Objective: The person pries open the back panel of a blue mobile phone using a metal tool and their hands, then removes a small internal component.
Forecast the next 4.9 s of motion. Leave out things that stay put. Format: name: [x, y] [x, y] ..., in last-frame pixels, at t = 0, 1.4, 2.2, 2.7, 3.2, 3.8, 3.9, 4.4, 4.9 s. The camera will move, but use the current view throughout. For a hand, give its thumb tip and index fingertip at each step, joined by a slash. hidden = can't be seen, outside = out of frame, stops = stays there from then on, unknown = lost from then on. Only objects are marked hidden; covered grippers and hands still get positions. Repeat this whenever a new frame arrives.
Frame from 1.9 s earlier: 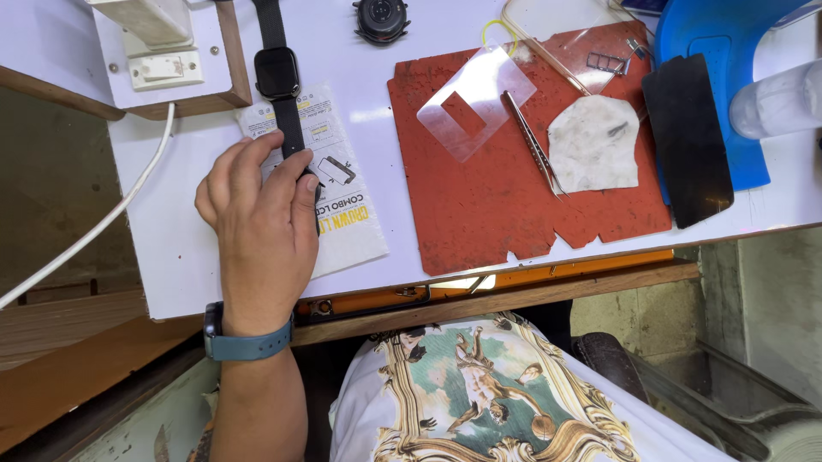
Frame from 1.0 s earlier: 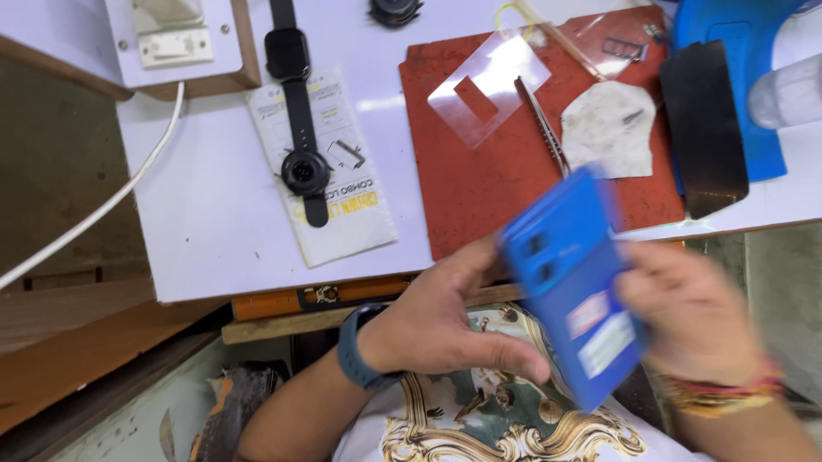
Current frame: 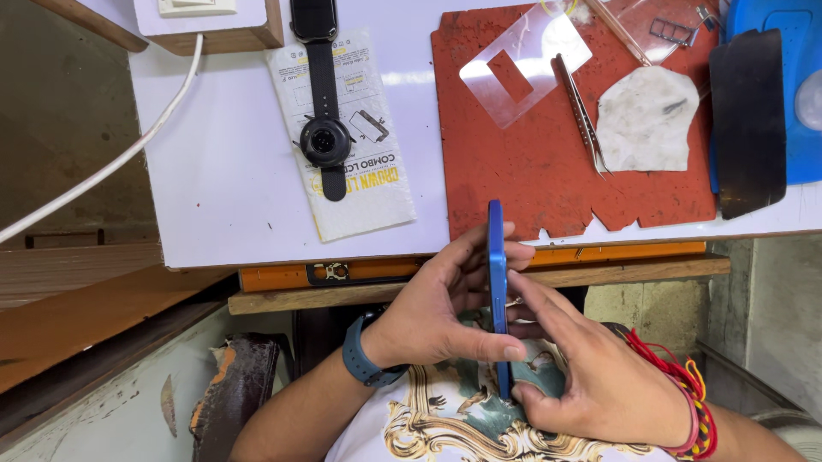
blue mobile phone: [498, 298] [516, 330] [525, 293] [518, 324] [538, 354] [532, 357] stops
left hand: [511, 354]/[510, 227] [541, 351]/[538, 244] [532, 352]/[539, 219] [520, 409]/[502, 253] [513, 431]/[512, 264] [494, 431]/[509, 277] [493, 432]/[507, 280] [491, 426]/[510, 277] [483, 413]/[506, 264]
right hand: [527, 395]/[513, 272] [542, 292]/[564, 248] [565, 284]/[559, 227] [529, 336]/[523, 270] [533, 342]/[532, 299] [536, 317]/[532, 294] [537, 318]/[529, 294] [535, 317]/[540, 318] [542, 307]/[541, 314]

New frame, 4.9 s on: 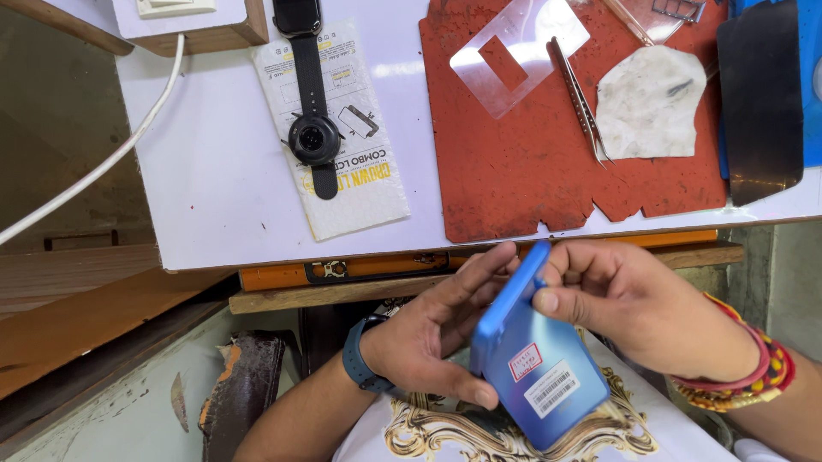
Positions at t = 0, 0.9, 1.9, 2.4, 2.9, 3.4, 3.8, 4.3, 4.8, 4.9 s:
blue mobile phone: [534, 349] [491, 303] [453, 264] [450, 260] [450, 257] [451, 258] [452, 259] [454, 264] [458, 267] [453, 262]
curved metal tweezers: [579, 100] [579, 100] [579, 100] [575, 107] [647, 201] [673, 269] [636, 291] [631, 294] [618, 318] [624, 300]
left hand: [482, 402]/[505, 252] [438, 254]/[533, 260] [521, 297]/[426, 200] [518, 303]/[430, 205] [516, 307]/[430, 200] [517, 308]/[432, 201] [516, 308]/[431, 201] [520, 324]/[435, 208] stops
right hand: [543, 295]/[543, 303] [567, 254]/[571, 229] [520, 277]/[520, 232] [589, 150]/[600, 112] [659, 238]/[607, 203] [602, 283]/[636, 281] [573, 284]/[603, 285] [559, 285]/[591, 286] [556, 308]/[580, 304] [562, 287]/[590, 284]

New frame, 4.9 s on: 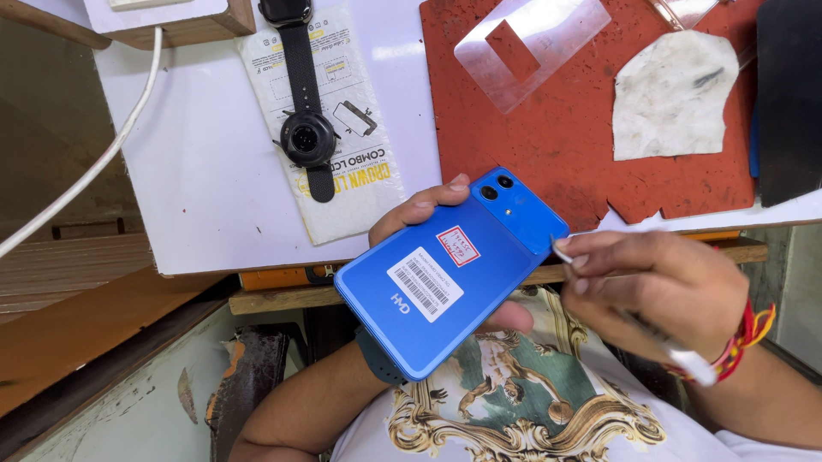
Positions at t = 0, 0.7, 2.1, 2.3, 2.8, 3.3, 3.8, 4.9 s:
blue mobile phone: [450, 269] [450, 276] [454, 278] [454, 277] [453, 274] [496, 175] [500, 180] [513, 198]
curved metal tweezers: [632, 317] [654, 301] [608, 337] [605, 337] [602, 333] [626, 261] [667, 236] [700, 219]
left hand: [519, 339]/[429, 216] [523, 337]/[428, 214] [522, 348]/[432, 220] [517, 354]/[434, 219] [524, 342]/[450, 214] [491, 262]/[420, 165] [515, 256]/[482, 168] [541, 243]/[542, 157]
right hand: [566, 294]/[595, 293] [583, 292]/[616, 282] [549, 314]/[569, 309] [554, 319]/[563, 306] [559, 313]/[565, 301] [591, 242]/[590, 227] [592, 208]/[633, 201] [614, 222]/[651, 216]

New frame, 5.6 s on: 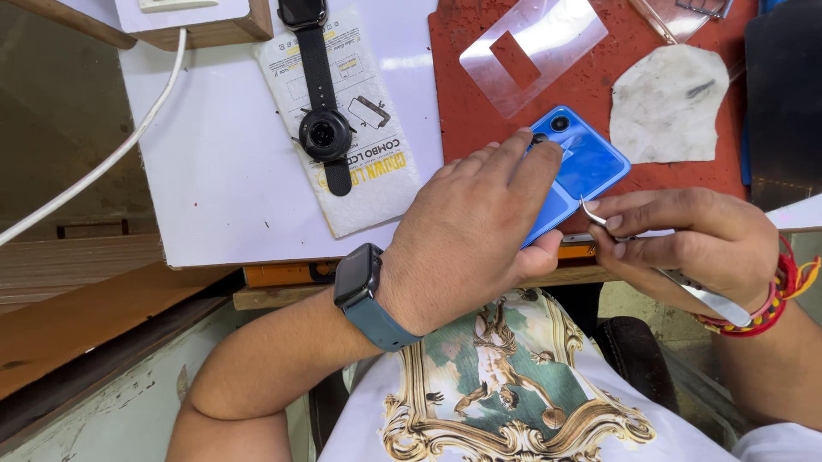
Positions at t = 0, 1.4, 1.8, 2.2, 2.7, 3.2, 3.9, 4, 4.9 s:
blue mobile phone: [529, 195] [514, 197] [519, 206] [517, 221] [514, 223] [512, 228] [507, 231] [508, 231] [516, 232]
curved metal tweezers: [665, 267] [679, 241] [707, 232] [741, 218] [759, 174] [754, 133] [758, 123] [759, 125] [731, 186]
left hand: [552, 241]/[545, 153] [566, 163]/[601, 126] [596, 158]/[688, 67] [622, 161]/[727, 49] [610, 142]/[730, 51] [620, 146]/[727, 43] [619, 151]/[732, 47] [615, 159]/[729, 53] [564, 197]/[703, 42]
right hand: [595, 241]/[624, 246] [594, 209]/[630, 218] [613, 194]/[648, 211] [636, 193]/[695, 191] [658, 174]/[703, 133] [660, 161]/[657, 132] [653, 164]/[646, 144] [658, 167]/[649, 148] [650, 199]/[656, 189]

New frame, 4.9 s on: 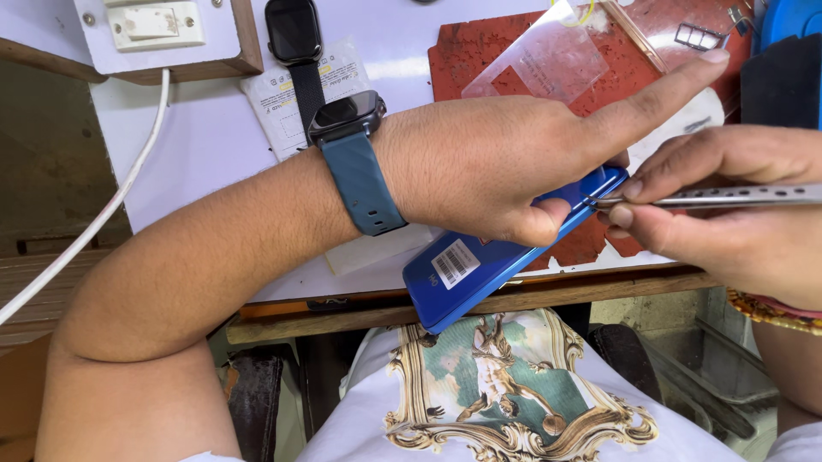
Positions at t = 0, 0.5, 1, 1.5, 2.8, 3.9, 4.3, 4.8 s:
blue mobile phone: [511, 244] [511, 243] [494, 254] [476, 263] [467, 273] [507, 191] [500, 219] [536, 272]
curved metal tweezers: [713, 198] [709, 203] [708, 204] [721, 161] [722, 205] [652, 132] [650, 150] [650, 150]
left hand: [557, 209]/[685, 65] [553, 205]/[686, 58] [562, 194]/[683, 57] [571, 206]/[699, 58] [584, 210]/[689, 72] [602, 231]/[729, 164] [566, 208]/[671, 75] [559, 257]/[541, 132]
right hand: [638, 211]/[643, 201] [626, 208]/[638, 199] [623, 205]/[634, 195] [641, 182]/[651, 175] [626, 208]/[639, 193] [648, 155]/[688, 135] [540, 253]/[549, 192] [549, 301]/[533, 236]

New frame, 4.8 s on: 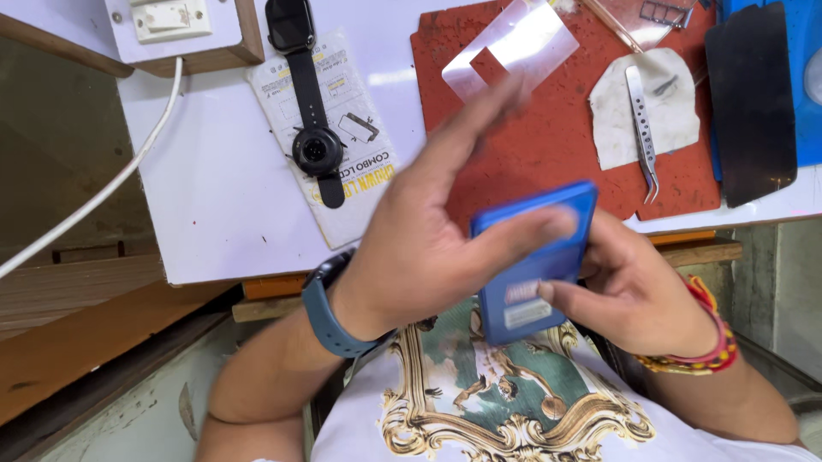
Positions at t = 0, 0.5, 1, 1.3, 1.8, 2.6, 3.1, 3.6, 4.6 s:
blue mobile phone: [530, 261] [498, 326] [523, 360] [526, 371] [532, 370] [531, 326] [535, 318] [491, 324] [454, 331]
left hand: [547, 240]/[528, 118] [432, 401]/[522, 250] outside/[551, 273] outside/[553, 286] [502, 458]/[550, 293] [504, 391]/[543, 272] [503, 373]/[545, 275] [418, 325]/[512, 273] [343, 412]/[432, 307]
right hand: [547, 292]/[530, 227] [521, 356]/[551, 280] [544, 374]/[577, 313] [560, 374]/[603, 330] [559, 375]/[626, 345] [581, 380]/[563, 345] [573, 389]/[555, 351] [530, 346]/[545, 277] [527, 311]/[537, 257]

